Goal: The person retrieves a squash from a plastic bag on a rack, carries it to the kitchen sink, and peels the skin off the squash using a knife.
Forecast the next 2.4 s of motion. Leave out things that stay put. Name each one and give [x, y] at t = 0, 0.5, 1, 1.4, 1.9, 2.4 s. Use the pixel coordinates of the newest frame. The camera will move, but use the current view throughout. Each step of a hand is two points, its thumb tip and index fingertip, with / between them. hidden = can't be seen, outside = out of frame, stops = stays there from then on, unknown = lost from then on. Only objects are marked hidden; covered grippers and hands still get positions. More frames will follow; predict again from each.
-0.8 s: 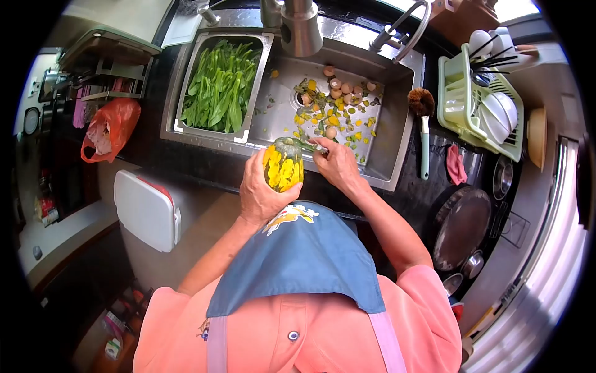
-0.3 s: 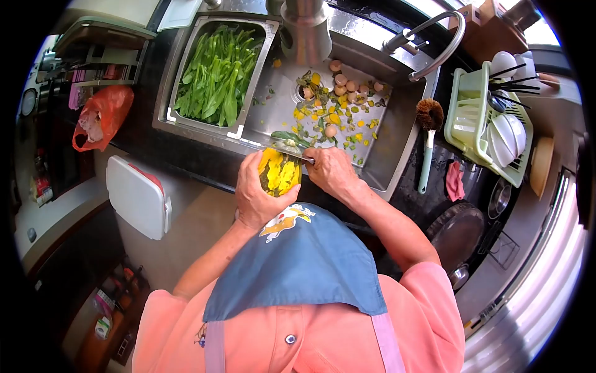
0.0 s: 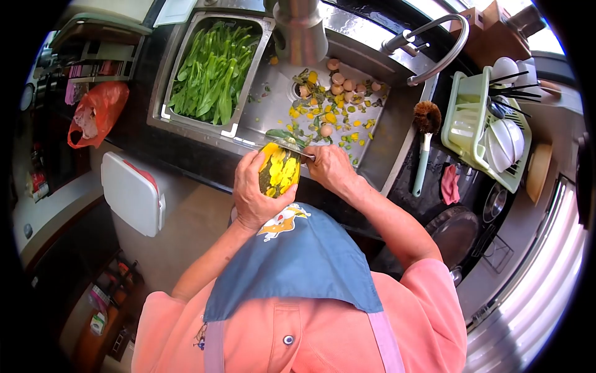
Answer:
partly peeled yellow-green squash: [278, 170] [288, 165] [286, 161] [285, 161] [273, 173] [265, 175]
kitchen knife: [292, 150] [304, 148] [298, 142] [303, 141] [362, 141] [409, 210]
left hand: [289, 186]/[262, 153] [296, 182]/[276, 149] [294, 177]/[272, 144] [292, 176]/[270, 145] [277, 188]/[256, 158] [267, 192]/[249, 158]
right hand: [308, 161]/[306, 160] [325, 165]/[320, 167] [313, 152]/[314, 155] [318, 151]/[319, 153] [363, 162]/[368, 148] [363, 189]/[372, 176]

